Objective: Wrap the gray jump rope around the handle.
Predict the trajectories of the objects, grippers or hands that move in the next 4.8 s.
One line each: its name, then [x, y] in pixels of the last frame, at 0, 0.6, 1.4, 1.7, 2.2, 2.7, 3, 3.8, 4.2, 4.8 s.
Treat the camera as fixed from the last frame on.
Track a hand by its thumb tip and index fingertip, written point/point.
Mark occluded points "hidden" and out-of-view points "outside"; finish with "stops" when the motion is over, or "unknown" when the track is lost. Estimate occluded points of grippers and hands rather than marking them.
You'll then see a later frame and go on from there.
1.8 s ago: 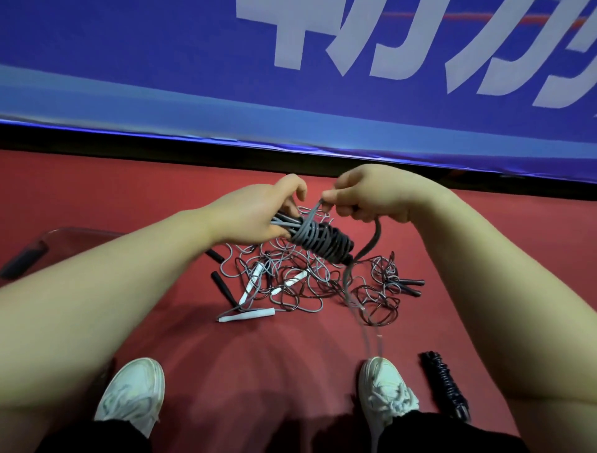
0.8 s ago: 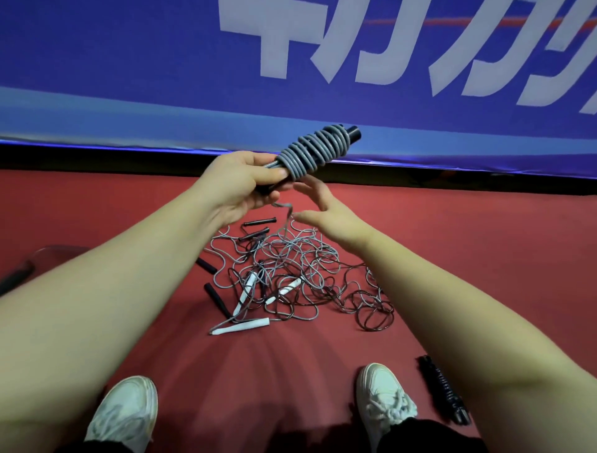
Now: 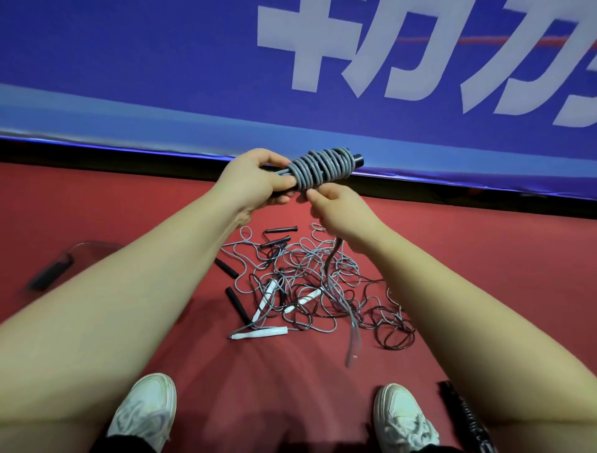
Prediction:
gray jump rope with black handles: [315, 170] [320, 171] [306, 162] [310, 200] [324, 245] [354, 284] [349, 247] [319, 191] [309, 167] [324, 166]
left hand: [291, 183]/[289, 168] [292, 181]/[296, 165] [275, 175]/[277, 156] [279, 202]/[297, 181] [292, 236]/[306, 225] [326, 274]/[351, 257] [316, 244]/[329, 226] [293, 200]/[297, 191] [281, 185]/[287, 186] [289, 182]/[297, 178]
right hand: [308, 187]/[297, 200] [295, 185]/[312, 209] [293, 194]/[282, 209] [308, 216]/[304, 233] [317, 206]/[319, 205] [342, 244]/[350, 256] [382, 245]/[368, 234] [306, 216]/[302, 224] [305, 202]/[308, 205] [324, 201]/[313, 200]

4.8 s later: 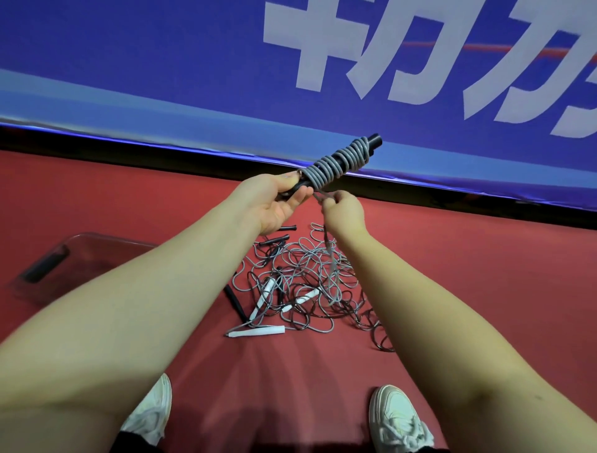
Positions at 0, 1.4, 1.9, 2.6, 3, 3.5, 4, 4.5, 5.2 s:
gray jump rope with black handles: [331, 166] [307, 159] [309, 160] [316, 186] [324, 176] [316, 203] [320, 221] [338, 264] [386, 212]
left hand: [297, 181]/[305, 177] [274, 175]/[282, 167] [274, 173]/[283, 166] [295, 183]/[301, 170] [294, 192]/[292, 181] [294, 208]/[295, 187] [299, 221]/[306, 203] [308, 254]/[311, 226] [338, 220]/[357, 198]
right hand: [329, 201]/[318, 200] [316, 287]/[309, 285] [293, 201]/[287, 196] [297, 201]/[288, 214] [304, 175]/[290, 212] [315, 227]/[320, 243] [330, 217]/[328, 208] [337, 211]/[343, 221] [345, 237]/[345, 242]

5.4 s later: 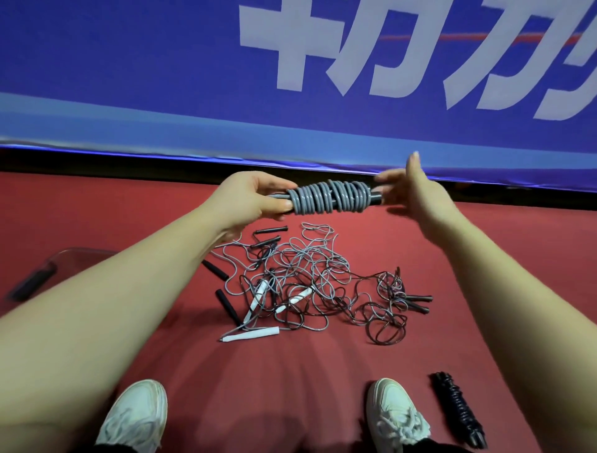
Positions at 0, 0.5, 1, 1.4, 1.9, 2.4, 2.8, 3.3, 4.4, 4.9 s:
gray jump rope with black handles: [324, 197] [324, 202] [310, 209] [289, 160] [267, 145] [244, 147] [261, 230] [288, 216] [304, 193] [332, 271]
left hand: [288, 210]/[297, 188] [297, 226]/[308, 195] [297, 225]/[302, 226] [286, 186]/[288, 191] [281, 179]/[277, 170] [278, 178]/[282, 166] [267, 250]/[290, 197] [295, 225]/[296, 185] [313, 197]/[334, 172] [334, 283]/[330, 264]
right hand: [404, 156]/[374, 179] [331, 219]/[332, 183] [323, 217]/[307, 181] [308, 179]/[309, 178] [272, 202]/[282, 207] [286, 185]/[282, 187] [305, 222]/[304, 216] [321, 172]/[317, 171] [332, 180]/[329, 203] [342, 249]/[352, 247]

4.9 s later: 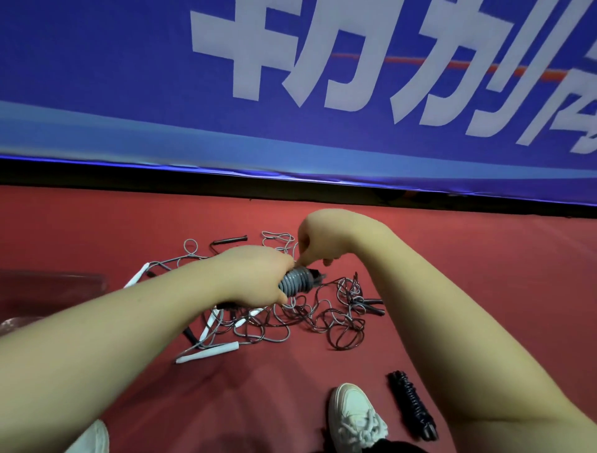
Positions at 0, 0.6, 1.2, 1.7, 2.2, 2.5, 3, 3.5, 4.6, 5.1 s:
gray jump rope with black handles: [287, 283] [243, 211] [250, 204] [241, 220] [244, 206] [251, 214] [259, 220] [250, 193] [246, 204] [257, 191]
left hand: [289, 295]/[285, 276] [263, 217]/[267, 184] [266, 215]/[244, 148] [256, 228]/[262, 158] [259, 219]/[259, 164] [266, 220]/[268, 171] [277, 222]/[288, 181] [271, 203]/[271, 153] [265, 216]/[271, 176] [267, 197]/[274, 150]
right hand: [296, 260]/[307, 258] [261, 197]/[263, 191] [283, 172]/[281, 173] [258, 190]/[245, 193] [286, 186]/[282, 176] [286, 181]/[289, 173] [296, 176]/[285, 174] [287, 168]/[290, 172] [270, 180]/[272, 185] [289, 169]/[296, 175]

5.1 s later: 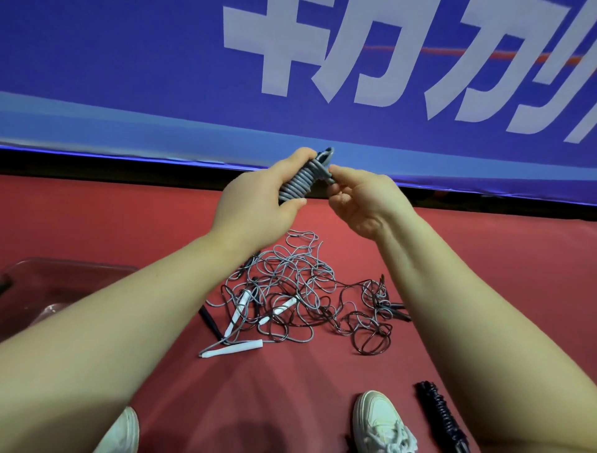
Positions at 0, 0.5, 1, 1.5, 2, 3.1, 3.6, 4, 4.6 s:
gray jump rope with black handles: [293, 190] [295, 194] [292, 201] [278, 181] [300, 186] [299, 198] [309, 206] [300, 222] [292, 229]
left hand: [304, 196]/[313, 147] [307, 202]/[319, 151] [298, 208]/[316, 162] [285, 183]/[288, 135] [316, 195]/[305, 148] [306, 208]/[304, 148] [314, 215]/[330, 148] [312, 226]/[336, 159] [316, 238]/[325, 181]
right hand: [326, 168]/[335, 174] [326, 178]/[324, 183] [339, 193]/[331, 185] [301, 159]/[301, 148] [330, 126]/[321, 123] [319, 159]/[300, 156] [343, 164]/[339, 171] [329, 183]/[339, 161] [332, 184]/[341, 180]

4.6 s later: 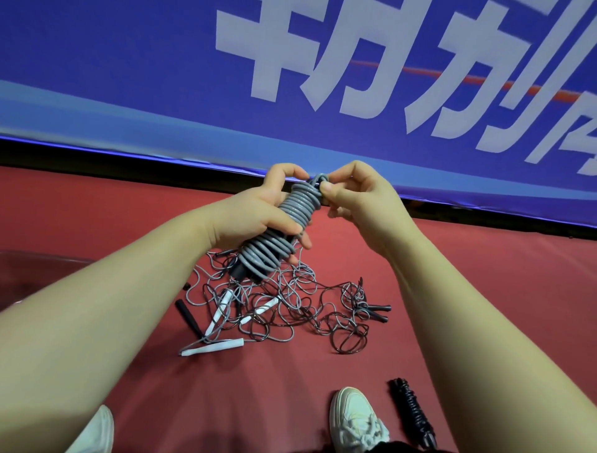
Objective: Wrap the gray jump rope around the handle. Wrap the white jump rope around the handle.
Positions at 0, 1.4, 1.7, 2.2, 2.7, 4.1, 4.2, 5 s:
gray jump rope with black handles: [283, 227] [332, 263] [380, 308] [403, 382] [397, 428] hidden hidden hidden
left hand: [305, 236]/[315, 184] [343, 275]/[355, 261] [388, 311]/[394, 305] [404, 377]/[404, 370] [390, 425]/[390, 427] [216, 313]/[209, 301] [210, 318]/[204, 307] [214, 292]/[207, 282]
right hand: [321, 187]/[329, 184] [380, 207]/[378, 207] [405, 255]/[403, 259] [400, 353]/[394, 336] [392, 403]/[386, 394] [269, 315]/[264, 307] [266, 317]/[261, 312] [263, 283]/[264, 282]

